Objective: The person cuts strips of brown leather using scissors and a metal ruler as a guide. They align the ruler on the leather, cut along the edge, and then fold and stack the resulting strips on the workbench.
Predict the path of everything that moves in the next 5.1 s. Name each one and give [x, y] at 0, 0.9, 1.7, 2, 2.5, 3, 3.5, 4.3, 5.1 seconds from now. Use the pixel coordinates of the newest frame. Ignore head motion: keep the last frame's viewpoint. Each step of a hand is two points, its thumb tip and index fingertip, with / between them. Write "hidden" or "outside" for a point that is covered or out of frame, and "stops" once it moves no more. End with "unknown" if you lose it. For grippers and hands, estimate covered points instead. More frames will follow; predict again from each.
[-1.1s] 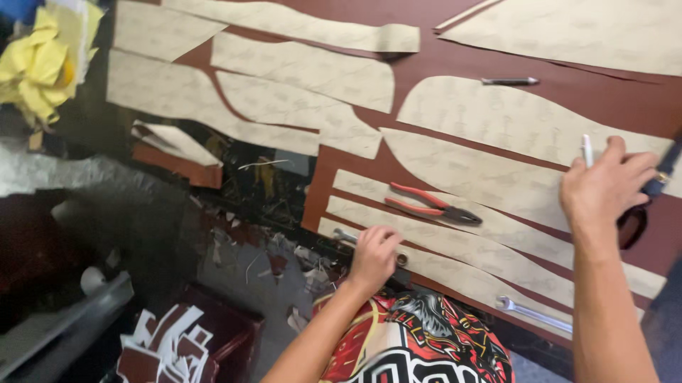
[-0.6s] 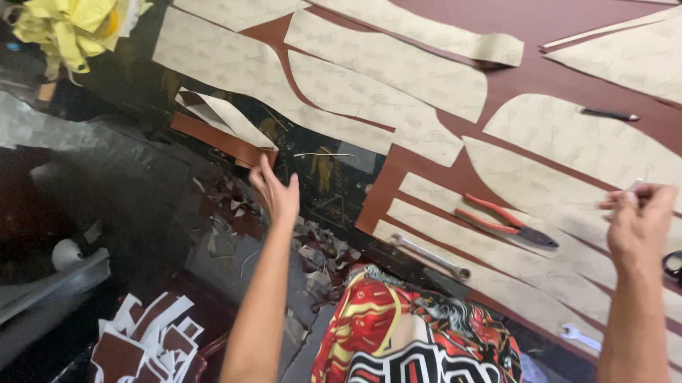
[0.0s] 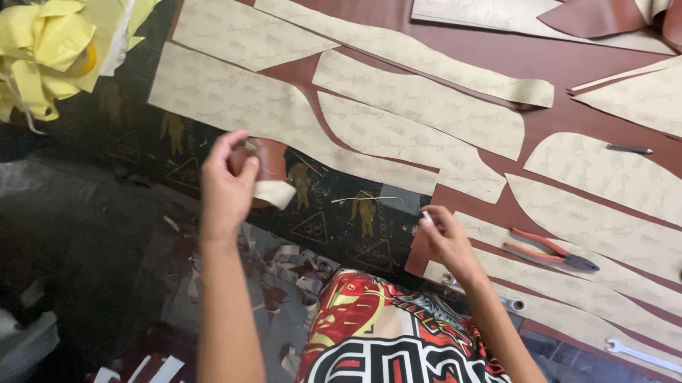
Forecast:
white marking pen: [428, 220] [400, 224] [415, 200] [398, 225] [348, 181] [367, 189] [398, 188] [389, 192] [356, 165]
narrow folded brown leather strip with beige backing: [266, 176] outside hidden hidden hidden hidden hidden hidden hidden
wide tapering brown leather piece with beige backing: [247, 106] [247, 106] [236, 117] [257, 152] [227, 103] [285, 144] [289, 128] [272, 124] [270, 115]
left hand: [254, 160]/[247, 135] outside [284, 126]/[287, 104] [284, 148]/[282, 141] [140, 36]/[140, 34] [270, 173]/[263, 163] [347, 203]/[344, 195] [216, 107]/[208, 98] [320, 161]/[301, 136]
right hand: [425, 223]/[423, 213] [395, 224]/[396, 219] [412, 198]/[411, 183] [384, 229]/[386, 210] [316, 183]/[318, 192] [357, 192]/[364, 189] [377, 190]/[380, 190] [380, 196]/[382, 186] [357, 171]/[356, 162]

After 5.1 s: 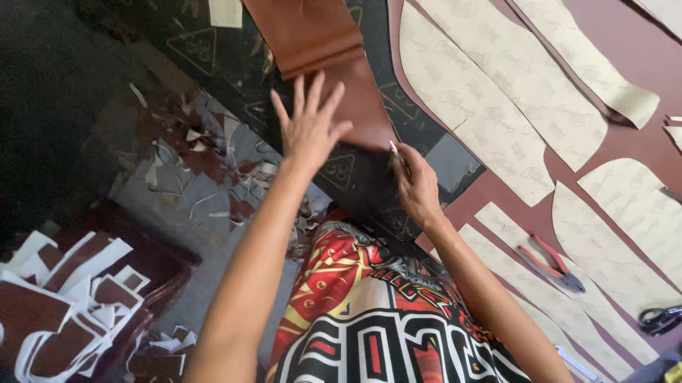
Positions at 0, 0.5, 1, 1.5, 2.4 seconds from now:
white marking pen: [395, 150] [401, 152] [401, 158] [385, 152] [362, 148]
wide tapering brown leather piece with beige backing: [314, 43] [306, 27] [311, 37] [317, 49] [323, 51]
left hand: [349, 126]/[339, 84] [304, 71]/[261, 39] [334, 109]/[317, 88] [347, 148]/[340, 110] [353, 159]/[353, 104]
right hand: [394, 159]/[396, 147] [400, 161]/[401, 149] [402, 165]/[403, 155] [388, 160]/[391, 145] [373, 156]/[362, 148]

